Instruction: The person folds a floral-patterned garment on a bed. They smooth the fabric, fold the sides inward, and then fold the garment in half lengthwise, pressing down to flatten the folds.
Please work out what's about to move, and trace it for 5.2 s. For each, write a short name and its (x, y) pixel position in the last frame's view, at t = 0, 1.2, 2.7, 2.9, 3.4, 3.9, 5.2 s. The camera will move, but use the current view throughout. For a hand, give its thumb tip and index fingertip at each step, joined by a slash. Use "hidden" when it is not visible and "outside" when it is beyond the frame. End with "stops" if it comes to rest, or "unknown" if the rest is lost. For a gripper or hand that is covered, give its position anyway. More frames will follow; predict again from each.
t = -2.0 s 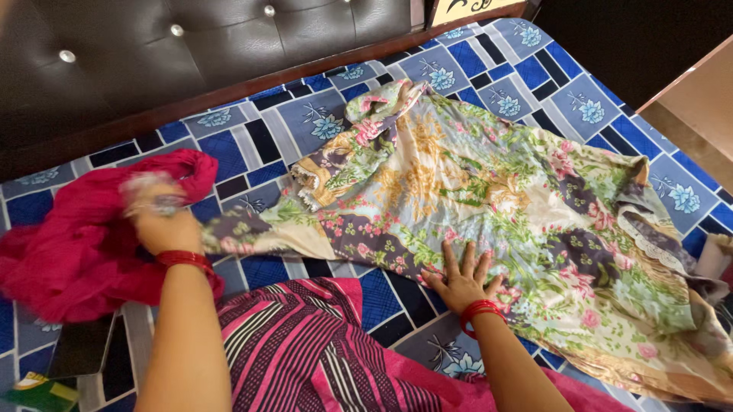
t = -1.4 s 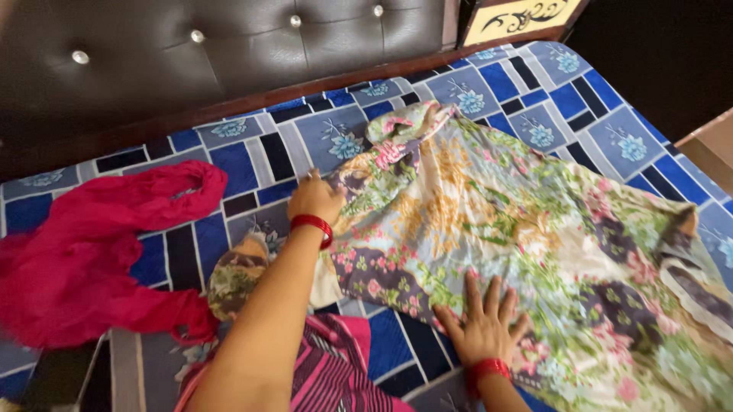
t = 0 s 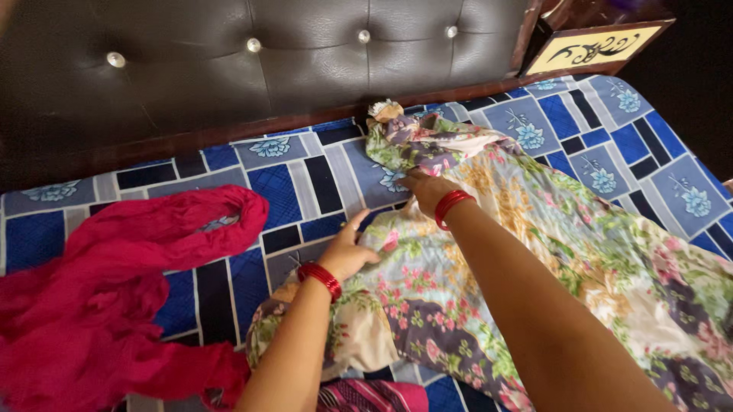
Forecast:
floral-patterned tunic: (533, 257) (533, 262) (538, 282) (550, 289) (559, 282) (579, 295) (564, 305)
left hand: (376, 256)/(368, 211) (352, 201)/(348, 188) (390, 310)/(394, 299) (369, 304)/(371, 296) outside/(560, 362) outside (412, 296)/(391, 251)
right hand: (420, 195)/(399, 181) (388, 337)/(401, 287) outside outside outside outside outside

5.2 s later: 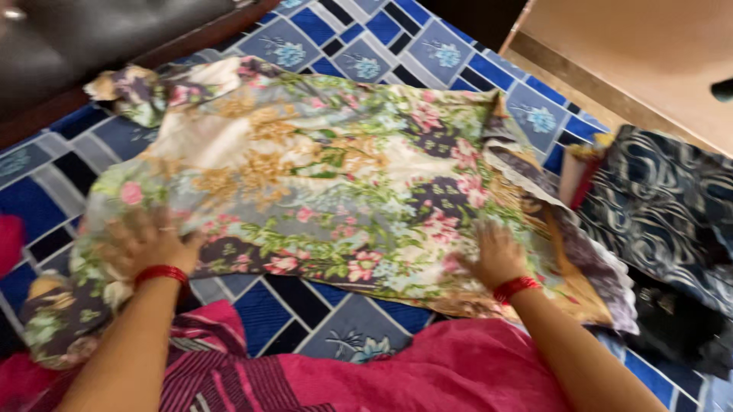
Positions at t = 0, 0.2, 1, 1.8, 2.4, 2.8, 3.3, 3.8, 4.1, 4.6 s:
floral-patterned tunic: (332, 177) (325, 175) (311, 162) (291, 179) (301, 180) (300, 183) (300, 180) (296, 169) (289, 173) (306, 172)
left hand: (204, 233)/(160, 203) (119, 244)/(69, 250) (87, 204)/(88, 176) (41, 234)/(22, 226) (298, 276)/(305, 268) (286, 302)/(292, 288) (380, 263)/(364, 222) (388, 219)/(372, 172) (383, 217)/(369, 172) (387, 213)/(376, 170)
right hand: (454, 257)/(479, 218) (376, 299)/(356, 259) (265, 256)/(243, 233) (307, 273)/(291, 249) (420, 260)/(419, 251) (459, 303)/(460, 291) (395, 245)/(405, 222) (425, 207)/(419, 181) (488, 141)/(502, 132) (453, 191)/(458, 162)

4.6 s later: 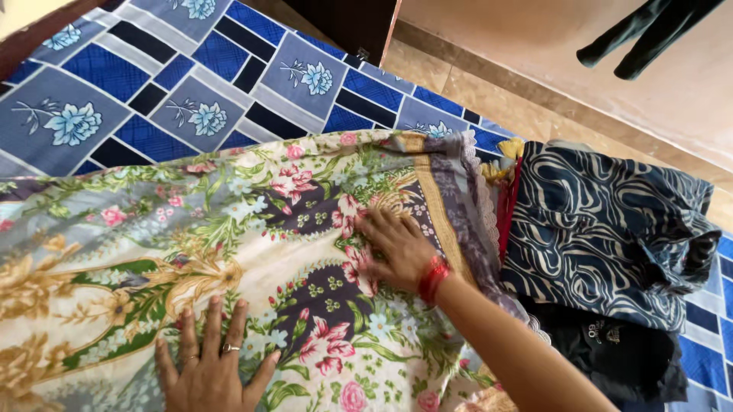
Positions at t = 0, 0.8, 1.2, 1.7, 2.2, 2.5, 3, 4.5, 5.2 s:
floral-patterned tunic: (143, 303) (165, 276) (177, 273) (190, 276) (155, 289) (158, 298) stops
left hand: (271, 353)/(238, 298) (389, 150)/(371, 118) (413, 146)/(411, 133) (411, 233)/(409, 193) (341, 267)/(329, 221) (271, 220)/(251, 196) (90, 171)/(86, 167) (77, 187)/(66, 163) (96, 177)/(77, 157)
right hand: (368, 264)/(367, 221) (413, 223)/(418, 194) (414, 220)/(420, 193) (411, 222)/(418, 199) (413, 219)/(420, 191) (287, 213)/(287, 184) (276, 171)/(282, 137) (230, 187)/(235, 162) (280, 124)/(252, 81)

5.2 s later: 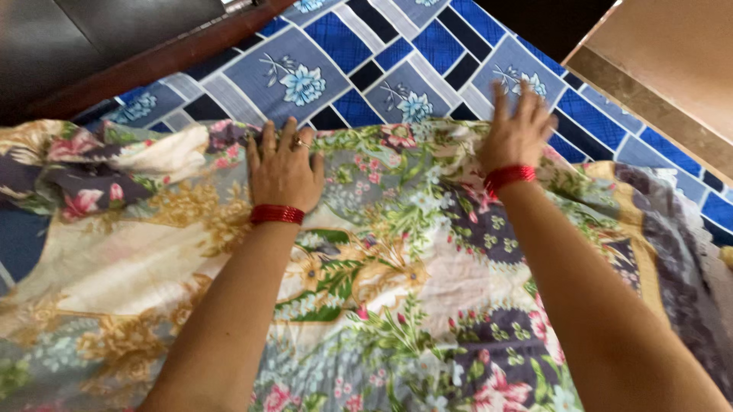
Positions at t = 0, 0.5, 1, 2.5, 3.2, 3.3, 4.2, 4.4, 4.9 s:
floral-patterned tunic: (332, 280) (323, 274) (312, 278) (308, 281) (311, 335) (313, 326) (324, 346) (331, 335) (335, 319)
left hand: (320, 156)/(309, 134) (320, 157)/(309, 131) (192, 124)/(190, 119) outside outside outside outside outside outside
right hand: (489, 143)/(480, 95) (394, 221)/(405, 177) (331, 256)/(348, 203) (358, 274)/(379, 226) outside outside outside outside outside

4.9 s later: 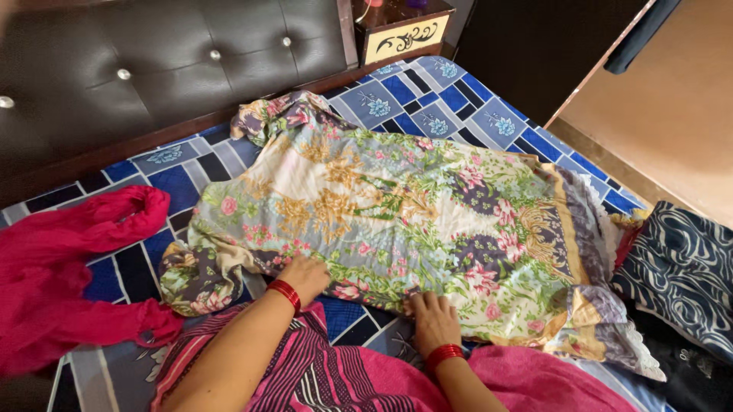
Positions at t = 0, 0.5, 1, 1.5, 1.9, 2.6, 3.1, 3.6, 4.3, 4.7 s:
left hand: (315, 283)/(319, 282) (289, 260)/(286, 258) (257, 257)/(249, 252) (211, 211)/(186, 216) (211, 223)/(168, 235) (172, 254)/(158, 248) (172, 157)/(166, 149) (191, 202)/(185, 199) (195, 194)/(193, 192) (185, 212)/(179, 216)
right hand: (421, 313)/(415, 300) (427, 315)/(419, 295) (400, 311)/(391, 300) (388, 320)/(381, 285) (387, 320)/(380, 285) (429, 307)/(417, 293) (486, 276)/(487, 267) stops

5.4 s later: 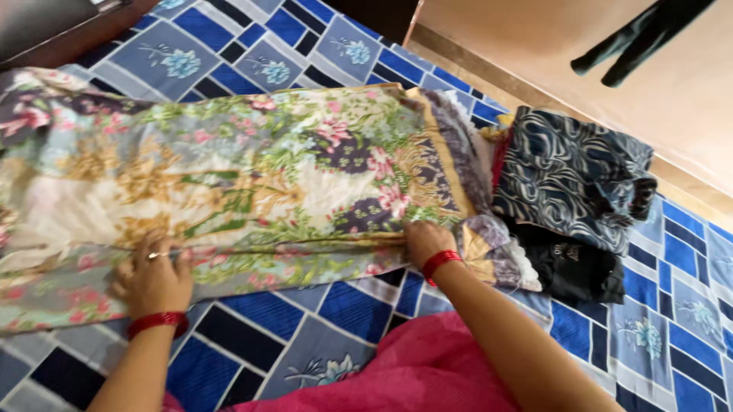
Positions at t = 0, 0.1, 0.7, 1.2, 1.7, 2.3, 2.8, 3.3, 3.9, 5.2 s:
floral-patterned tunic: (223, 195) (212, 205) (226, 196) (227, 191) (219, 200) (246, 194) (221, 203) (205, 210) (190, 213) (194, 228)
left hand: (188, 259)/(175, 245) (186, 261)/(173, 249) (175, 260)/(169, 262) (152, 235)/(144, 242) (100, 290)/(73, 272) outside outside (104, 293)/(87, 275) (249, 293)/(259, 283) (336, 271)/(320, 228)
right hand: (412, 239)/(408, 232) (441, 245)/(442, 242) (555, 253)/(546, 241) (532, 164)/(523, 163) (482, 241)/(483, 217) (450, 232)/(435, 213) (467, 229)/(455, 219) (504, 225)/(503, 232) (492, 228)/(499, 222) (470, 203)/(462, 185)

